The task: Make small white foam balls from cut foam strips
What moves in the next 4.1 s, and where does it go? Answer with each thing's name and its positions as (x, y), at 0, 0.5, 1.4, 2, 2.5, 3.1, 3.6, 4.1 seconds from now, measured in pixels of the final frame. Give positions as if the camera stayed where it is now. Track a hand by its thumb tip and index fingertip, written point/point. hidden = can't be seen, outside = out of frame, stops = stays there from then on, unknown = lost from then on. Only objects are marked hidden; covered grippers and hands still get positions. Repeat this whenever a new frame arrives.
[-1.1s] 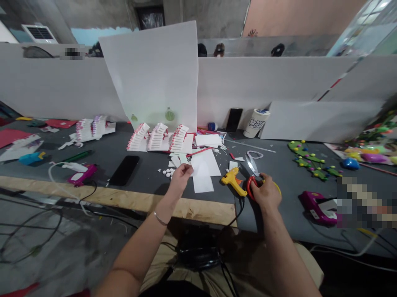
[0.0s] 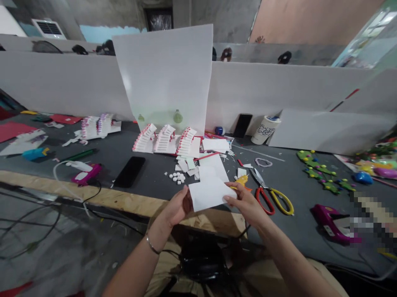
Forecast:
white foam piece: (211, 195) (214, 196) (211, 204) (209, 200) (208, 198) (209, 207) (212, 201) (212, 200)
left hand: (190, 187)/(197, 190) (202, 196)/(201, 195) (193, 200)/(194, 201) (192, 199)/(191, 201) (192, 196)/(191, 199) (213, 192)/(212, 191) (223, 190)/(221, 193) (220, 185)/(220, 194)
right hand: (224, 196)/(225, 186) (229, 196)/(225, 192) (228, 202)/(227, 203) (229, 201)/(223, 200) (224, 195)/(222, 195) (225, 197)/(226, 192) (227, 186)/(223, 190) (225, 189)/(224, 195)

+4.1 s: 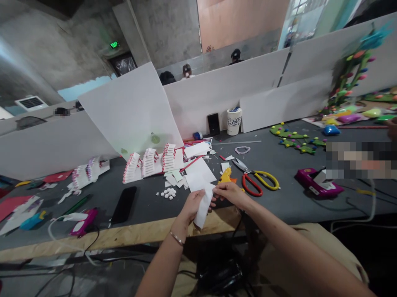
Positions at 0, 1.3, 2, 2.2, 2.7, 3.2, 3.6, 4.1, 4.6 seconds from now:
white foam piece: (205, 205) (208, 211) (214, 199) (215, 198) (210, 205) (201, 199) (197, 201) (203, 194) (209, 211)
left hand: (206, 188)/(212, 197) (214, 194)/(216, 202) (206, 213)/(206, 222) (194, 203)/(194, 208) (210, 199)/(212, 206) (192, 190)/(201, 191) (180, 189)/(187, 189) (187, 202)/(187, 206) (214, 212)/(212, 210)
right hand: (211, 191)/(214, 196) (210, 189)/(215, 193) (219, 179)/(222, 184) (218, 180)/(222, 185) (219, 176)/(220, 181) (202, 206)/(204, 208) (206, 213)/(210, 215) (217, 185)/(220, 187) (213, 189)/(218, 192)

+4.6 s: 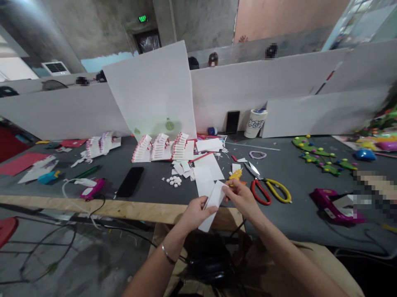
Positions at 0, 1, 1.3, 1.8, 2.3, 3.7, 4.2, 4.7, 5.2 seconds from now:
white foam piece: (213, 205) (212, 207) (211, 210) (217, 203) (218, 207) (215, 196) (216, 203) (219, 199) (206, 192)
left hand: (218, 207)/(215, 205) (219, 206)/(217, 206) (216, 205)/(215, 209) (218, 212)/(217, 214) (215, 211)/(218, 217) (209, 196)/(210, 207) (223, 204)/(217, 206) (226, 205)/(221, 206) (212, 193)/(210, 194)
right hand: (222, 185)/(225, 189) (219, 187)/(217, 195) (217, 191)/(217, 195) (224, 185)/(223, 189) (224, 187)/(224, 191) (214, 196)/(215, 200) (220, 187)/(226, 196) (225, 183)/(230, 192) (260, 181)/(263, 181)

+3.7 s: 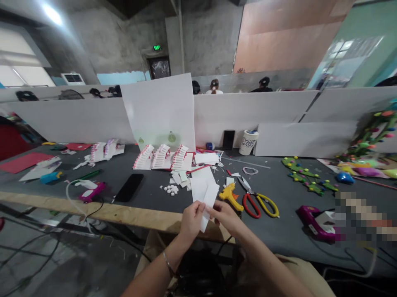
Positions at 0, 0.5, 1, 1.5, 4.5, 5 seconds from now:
white foam piece: (209, 204) (210, 211) (213, 207) (201, 200) (192, 181) (193, 183)
left hand: (204, 204)/(204, 215) (216, 211)/(211, 215) (218, 212)/(215, 215) (206, 200)/(205, 203) (201, 187)/(199, 182) (202, 189)/(200, 182)
right hand: (209, 203)/(209, 209) (214, 196)/(220, 205) (218, 191)/(223, 201) (252, 194)/(255, 195) unknown

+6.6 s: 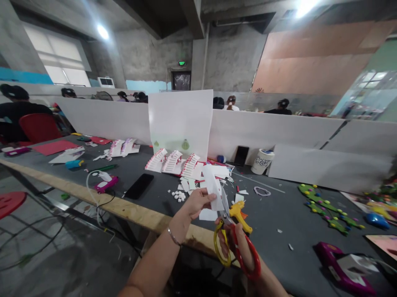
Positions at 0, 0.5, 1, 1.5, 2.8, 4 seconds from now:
white foam piece: (212, 188) (214, 189) (214, 187) (214, 192) (217, 196) (216, 201)
right hand: (235, 222)/(216, 224) (238, 221)/(216, 223) (234, 221)/(217, 222) (234, 219)/(213, 220) (233, 218)/(215, 221) (229, 220)/(225, 219)

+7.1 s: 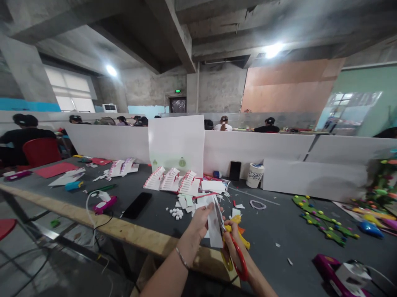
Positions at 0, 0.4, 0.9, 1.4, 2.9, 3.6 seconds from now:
scissors with red and yellow handles: (227, 236) (229, 238) (229, 236) (259, 228) (260, 235) (260, 235)
white foam piece: (215, 225) (216, 225) (217, 233) (208, 227) (201, 218) (199, 225)
left hand: (215, 203)/(219, 208) (216, 202)/(222, 206) (220, 207)/(223, 215) (209, 207)/(210, 207) unknown
right hand: (223, 230)/(224, 227) (224, 231)/(225, 230) (224, 229)/(225, 228) (249, 225)/(258, 219) (204, 222)/(204, 221) (211, 228)/(212, 231)

